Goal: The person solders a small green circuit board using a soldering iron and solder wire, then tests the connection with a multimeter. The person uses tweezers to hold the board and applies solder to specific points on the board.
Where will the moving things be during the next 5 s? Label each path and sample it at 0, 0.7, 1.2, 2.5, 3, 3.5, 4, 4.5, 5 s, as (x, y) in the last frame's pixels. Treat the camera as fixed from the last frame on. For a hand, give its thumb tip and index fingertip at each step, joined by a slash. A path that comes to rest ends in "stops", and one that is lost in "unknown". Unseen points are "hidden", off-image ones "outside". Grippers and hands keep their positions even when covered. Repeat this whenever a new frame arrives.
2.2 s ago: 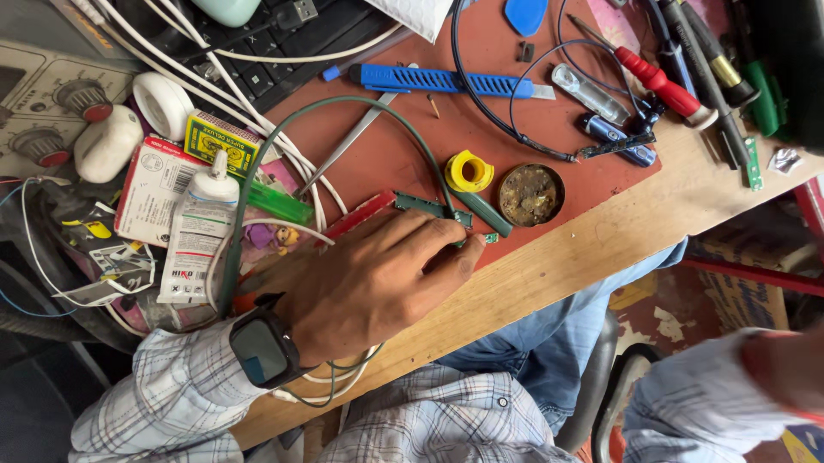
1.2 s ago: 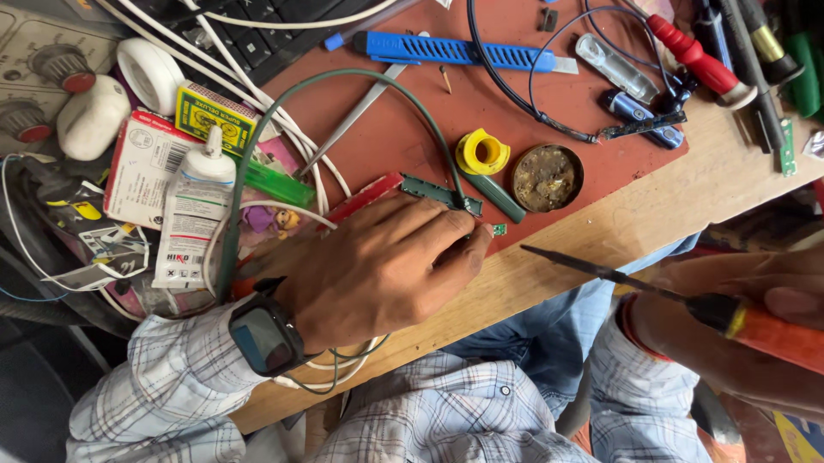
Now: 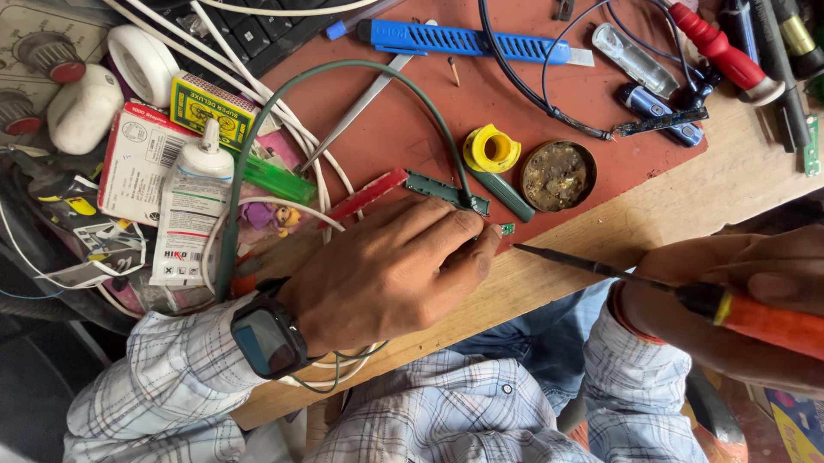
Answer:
orange-handled soldering iron: (708, 302) outside outside (708, 282) (767, 291) outside outside (727, 297) (712, 281)
right hand: (760, 273)/outside outside outside (725, 249)/(802, 332) (821, 322)/outside outside outside (768, 274)/outside (782, 304)/(810, 305)

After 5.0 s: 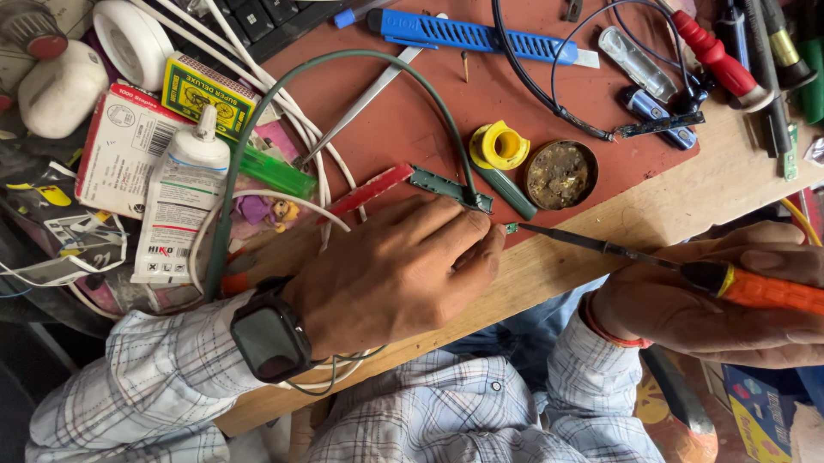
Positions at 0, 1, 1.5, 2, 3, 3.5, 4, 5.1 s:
orange-handled soldering iron: (708, 277) (806, 251) outside (720, 287) (707, 284) (717, 286) (708, 287) (705, 287)
right hand: (776, 298)/(800, 299) outside outside (733, 257)/(807, 347) (754, 275)/(814, 321) (766, 266)/outside (763, 293)/outside (785, 318)/(769, 284)

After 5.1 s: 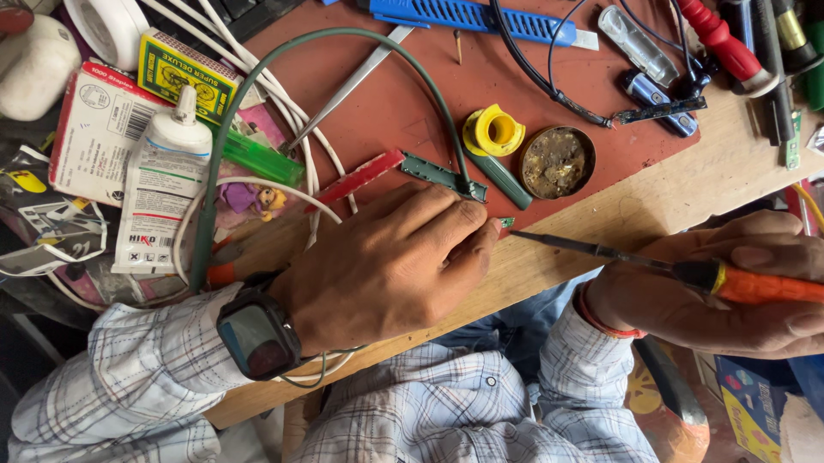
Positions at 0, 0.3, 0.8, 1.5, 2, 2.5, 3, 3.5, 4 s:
orange-handled soldering iron: (702, 274) (718, 278) (792, 230) (798, 266) (753, 258) (715, 299) (707, 298) (703, 297) (700, 303)
right hand: (782, 304)/(766, 270) outside/(769, 284) outside outside outside (748, 266)/outside (749, 272)/(817, 371) (747, 271)/(808, 374) (777, 364)/(774, 322)

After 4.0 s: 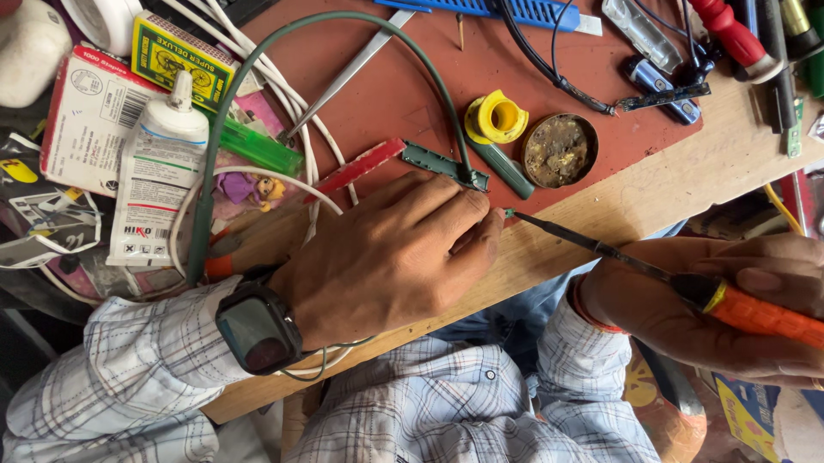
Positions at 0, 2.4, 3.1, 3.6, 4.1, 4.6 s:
small green circuit board: (507, 212) (489, 228) stops
left hand: (462, 253)/(476, 221) (475, 261)/(511, 242) (482, 297)/(509, 280) (484, 304)/(508, 293) (478, 291)/(508, 278) (482, 304)/(509, 297)
right hand: (773, 350)/(771, 309) outside outside unknown

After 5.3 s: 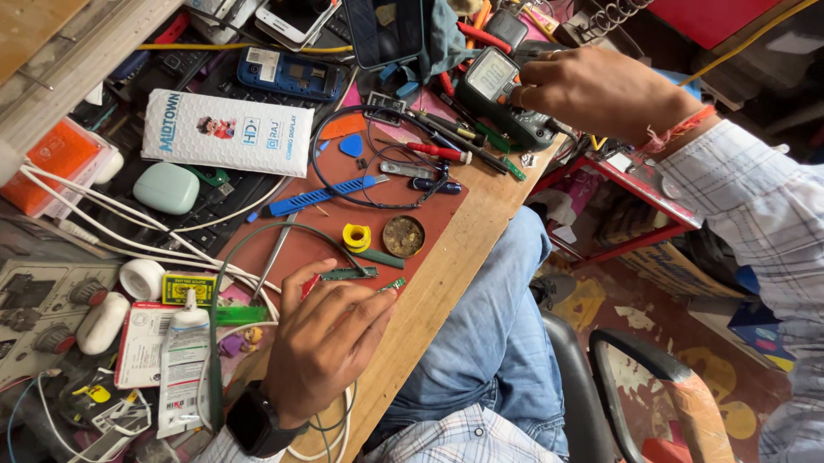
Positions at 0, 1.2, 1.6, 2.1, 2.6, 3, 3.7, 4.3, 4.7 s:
red and black multimeter probes: hidden hidden hidden hidden (653, 285) (644, 264) (527, 259) (453, 262) (456, 258)
left hand: (390, 312)/(392, 293) (307, 271)/(329, 233) (336, 290)/(323, 241) (370, 307)/(342, 266) (365, 298)/(344, 267) (353, 285)/(365, 261) (376, 285)/(372, 271) (373, 296)/(382, 274) (377, 296)/(381, 274)
right hand: (531, 100)/(498, 89) (555, 260)/(572, 258) (636, 293)/(657, 289) (654, 287)/(672, 287) (648, 270)/(660, 271) (637, 274)/(623, 272) (514, 280)/(500, 273) (420, 290)/(426, 269) (410, 281)/(417, 268)

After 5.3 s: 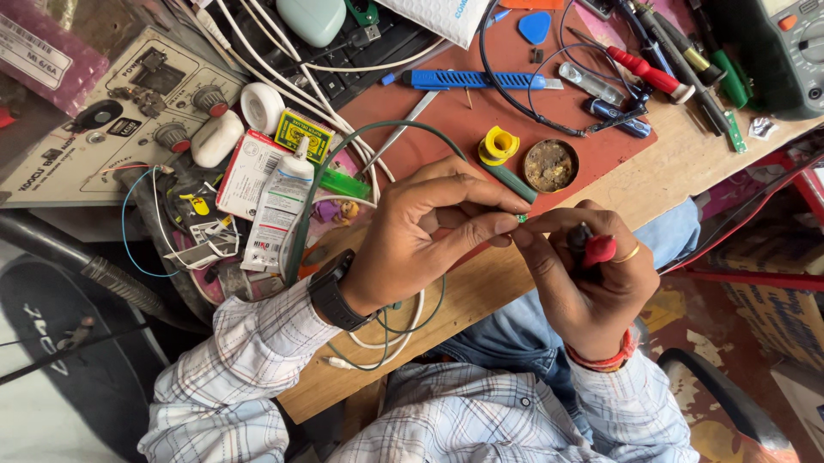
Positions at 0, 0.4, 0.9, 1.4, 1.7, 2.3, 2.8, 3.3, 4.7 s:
red and black multimeter probes: (592, 244) (608, 225) (604, 230) (605, 235) (599, 228) (586, 225) (540, 236) (534, 234) (528, 229)
left hand: (502, 224)/(520, 203) (499, 221)/(510, 205) (498, 222)/(507, 202) (497, 224)/(505, 205) (499, 227)/(505, 208) (494, 216)/(501, 207) (490, 211)/(506, 199) (491, 213)/(506, 197) (494, 226)/(506, 202)
right hand: (525, 233)/(546, 227) (531, 232)/(557, 226) (531, 227)/(550, 220) (520, 225)/(542, 226) (525, 226)/(544, 214) (565, 231)/(540, 202) (529, 250)/(504, 234) (527, 251)/(505, 226) (517, 245)/(507, 225)

